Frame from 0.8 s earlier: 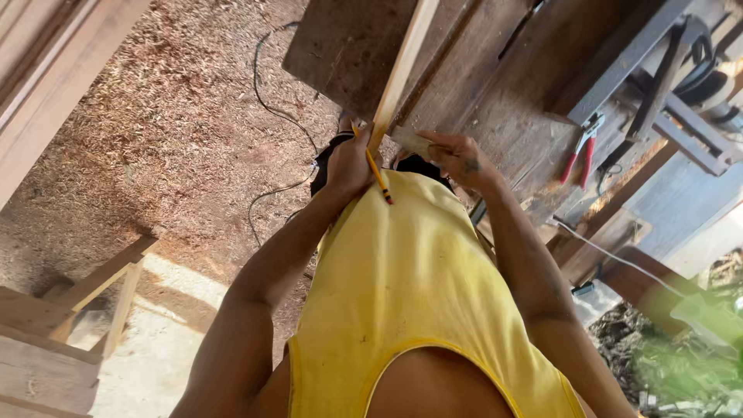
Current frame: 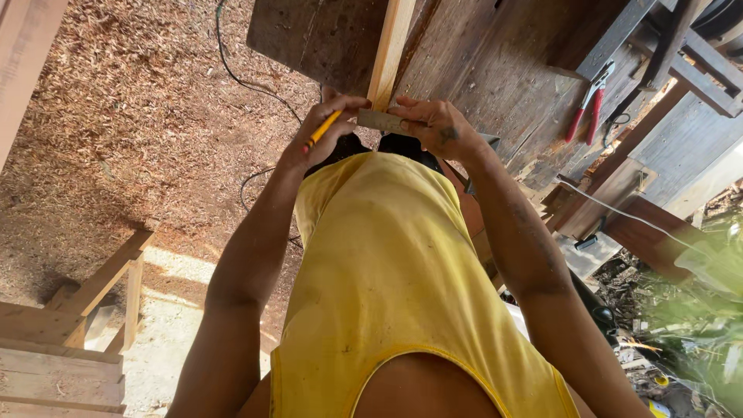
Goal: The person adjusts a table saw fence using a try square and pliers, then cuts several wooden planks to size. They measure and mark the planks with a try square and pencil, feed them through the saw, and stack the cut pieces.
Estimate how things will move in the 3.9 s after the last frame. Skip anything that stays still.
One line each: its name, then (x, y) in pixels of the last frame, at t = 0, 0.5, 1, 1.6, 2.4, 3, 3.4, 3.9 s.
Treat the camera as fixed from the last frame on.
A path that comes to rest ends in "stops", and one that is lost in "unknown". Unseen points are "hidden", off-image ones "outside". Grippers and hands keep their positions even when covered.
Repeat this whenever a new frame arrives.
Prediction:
yellow pencil: (323, 129) (343, 133) (339, 130) stops

